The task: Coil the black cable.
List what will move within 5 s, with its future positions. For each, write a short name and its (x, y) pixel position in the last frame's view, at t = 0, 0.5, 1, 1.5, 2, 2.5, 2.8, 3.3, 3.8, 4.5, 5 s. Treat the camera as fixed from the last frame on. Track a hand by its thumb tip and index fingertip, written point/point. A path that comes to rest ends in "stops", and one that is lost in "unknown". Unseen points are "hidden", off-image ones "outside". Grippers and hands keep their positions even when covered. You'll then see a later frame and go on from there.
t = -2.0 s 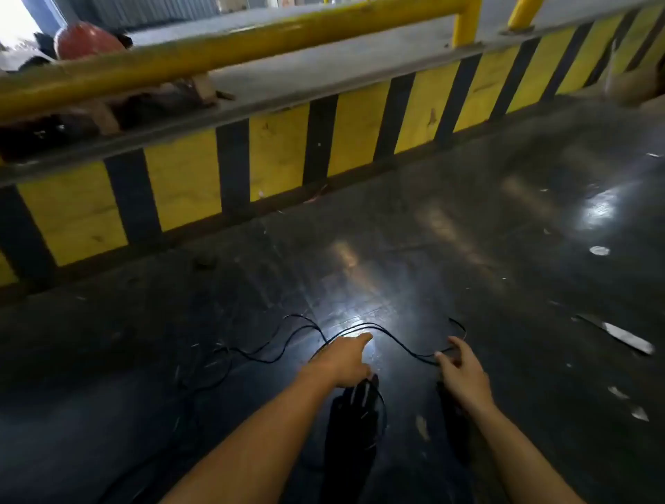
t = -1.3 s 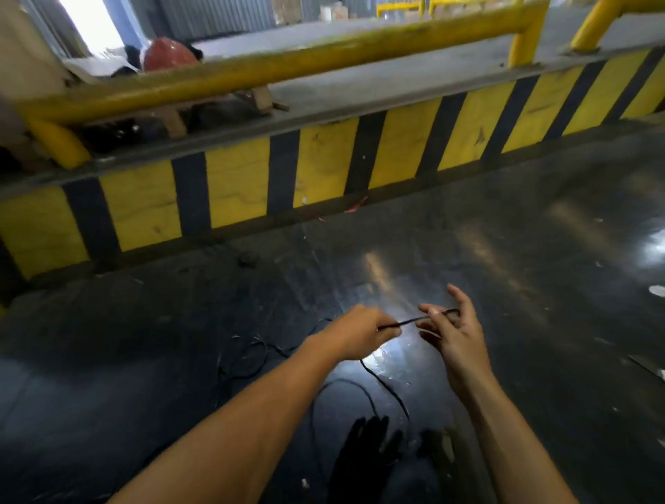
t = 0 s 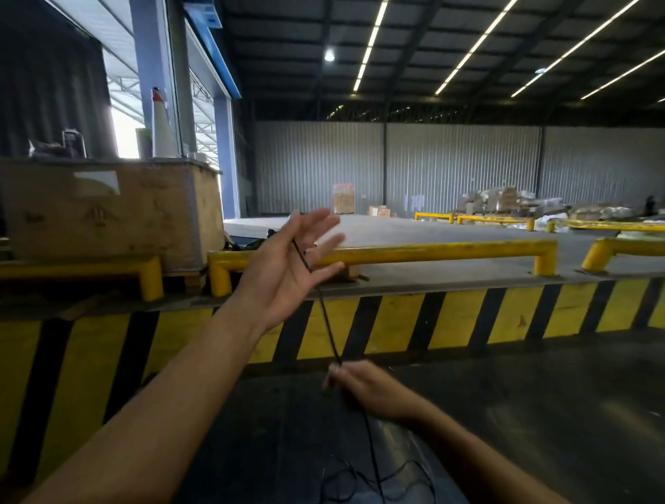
black cable: (338, 358) (460, 343) (365, 388) (359, 316) (340, 326) (316, 281) (315, 331) (308, 274) (305, 344) (300, 328) (312, 244)
left hand: (300, 218)/(334, 218) (317, 344)/(334, 354) (317, 283)/(331, 271) (358, 261)/(389, 256) (326, 325)/(323, 345) (309, 223)/(328, 211) (312, 310)/(319, 305) (301, 219)/(317, 206) (327, 308)/(350, 314) (306, 318)/(308, 324) (292, 202)/(320, 190)
right hand: (329, 365)/(323, 390) (405, 288)/(404, 299) (335, 382)/(335, 386) (358, 335)/(352, 351) (384, 290)/(391, 293) (316, 357)/(327, 394) (367, 308)/(371, 312) (316, 377)/(313, 378) (368, 263)/(372, 269) (363, 295)/(370, 301) (303, 357)/(306, 370)

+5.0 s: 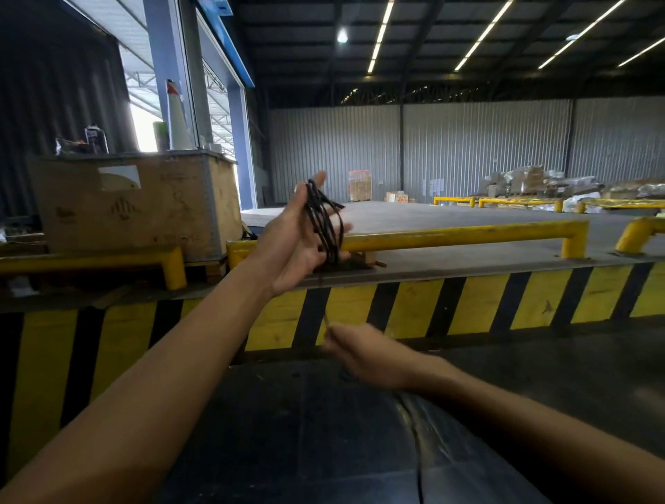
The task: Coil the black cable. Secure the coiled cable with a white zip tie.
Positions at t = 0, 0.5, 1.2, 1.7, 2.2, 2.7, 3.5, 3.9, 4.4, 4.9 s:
black cable: (325, 229) (310, 333) (292, 294) (318, 232) (285, 329) (322, 278) (342, 306) (337, 353) outside outside
left hand: (305, 187)/(333, 174) (333, 298)/(350, 310) (309, 269)/(311, 290) (298, 188)/(337, 181) (315, 295)/(324, 308) (328, 239)/(355, 249) (337, 228)/(339, 258) (332, 294)/(330, 329) outside outside
right hand: (319, 341)/(322, 353) (362, 266)/(372, 270) (350, 301)/(354, 310) (339, 309)/(340, 321) (354, 310)/(359, 319) (357, 265)/(337, 282) (344, 287)/(349, 300) (343, 355)/(347, 369) outside outside

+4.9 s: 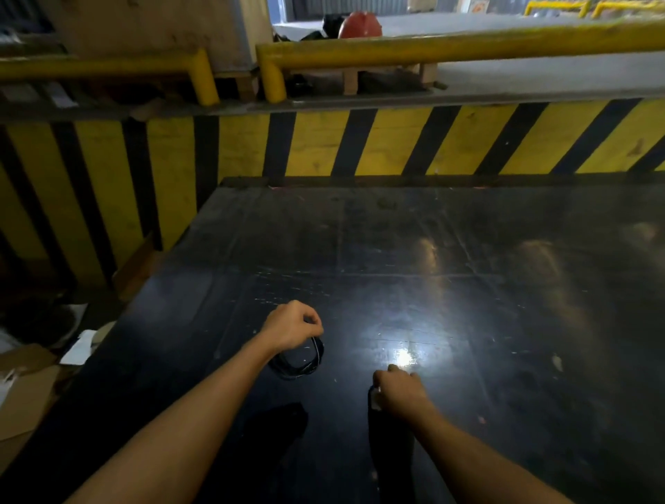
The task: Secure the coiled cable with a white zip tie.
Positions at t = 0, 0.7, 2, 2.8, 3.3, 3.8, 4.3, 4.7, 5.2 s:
black cable: (298, 353) (356, 233) (377, 173) (387, 169) (392, 164) (408, 181) (399, 256) (388, 283) (338, 333)
black strap with white tab: (377, 396) (390, 182) (432, 91) (408, 90) (413, 85) (443, 114) (436, 229) (419, 264) (353, 340)
left hand: (321, 330)/(323, 333) (390, 191)/(392, 201) (385, 106)/(393, 104) (395, 102)/(407, 116) (399, 96)/(413, 114) (402, 189)/(407, 177) (374, 238)/(394, 268) (372, 294)/(379, 296) (345, 327)/(348, 306)
right hand: (376, 387)/(378, 378) (393, 185)/(395, 185) (444, 101)/(436, 101) (417, 111)/(423, 92) (419, 106)/(417, 110) (448, 132)/(463, 116) (439, 232)/(448, 229) (428, 268)/(431, 263) (410, 409)/(420, 406)

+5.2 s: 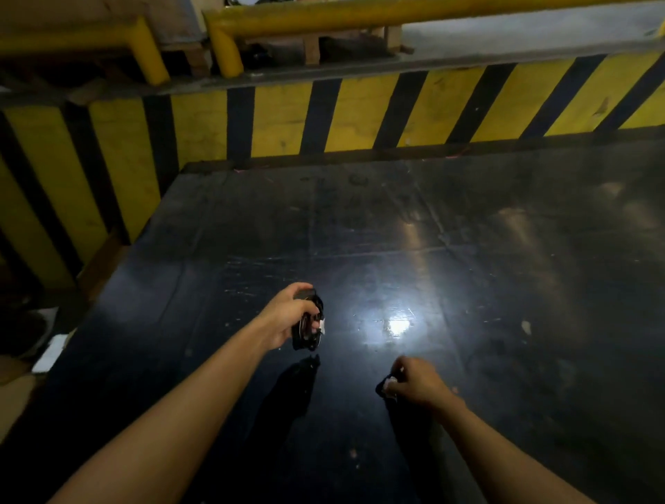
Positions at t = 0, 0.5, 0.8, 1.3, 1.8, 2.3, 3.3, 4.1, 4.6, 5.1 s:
black cable: (308, 320) (350, 290) (394, 222) (415, 177) (434, 171) (450, 180) (458, 164) (467, 171) (457, 177) (463, 182)
black strap with white tab: (321, 326) (371, 294) (421, 234) (445, 185) (455, 180) (482, 196) (446, 207) (468, 216) (467, 212) (464, 222)
black strap with white tab: (390, 387) (408, 267) (471, 166) (523, 90) (615, 40) (641, 48) (606, 37) (577, 92) (527, 113) (551, 110)
left hand: (314, 313)/(316, 291) (366, 260)/(370, 255) (414, 171)/(420, 186) (438, 122)/(443, 131) (472, 121)/(479, 137) (489, 115)/(491, 132) (447, 139)/(467, 126) (464, 136)/(471, 141) (456, 137)/(452, 144) (463, 130)/(466, 126)
right hand: (386, 387)/(396, 382) (397, 271)/(403, 255) (431, 175)/(426, 164) (459, 131)/(467, 98) (523, 72)/(510, 78) (494, 111)/(496, 98) (510, 72)/(515, 66) (498, 92)/(469, 107) (466, 159)/(461, 122) (485, 123)/(477, 130)

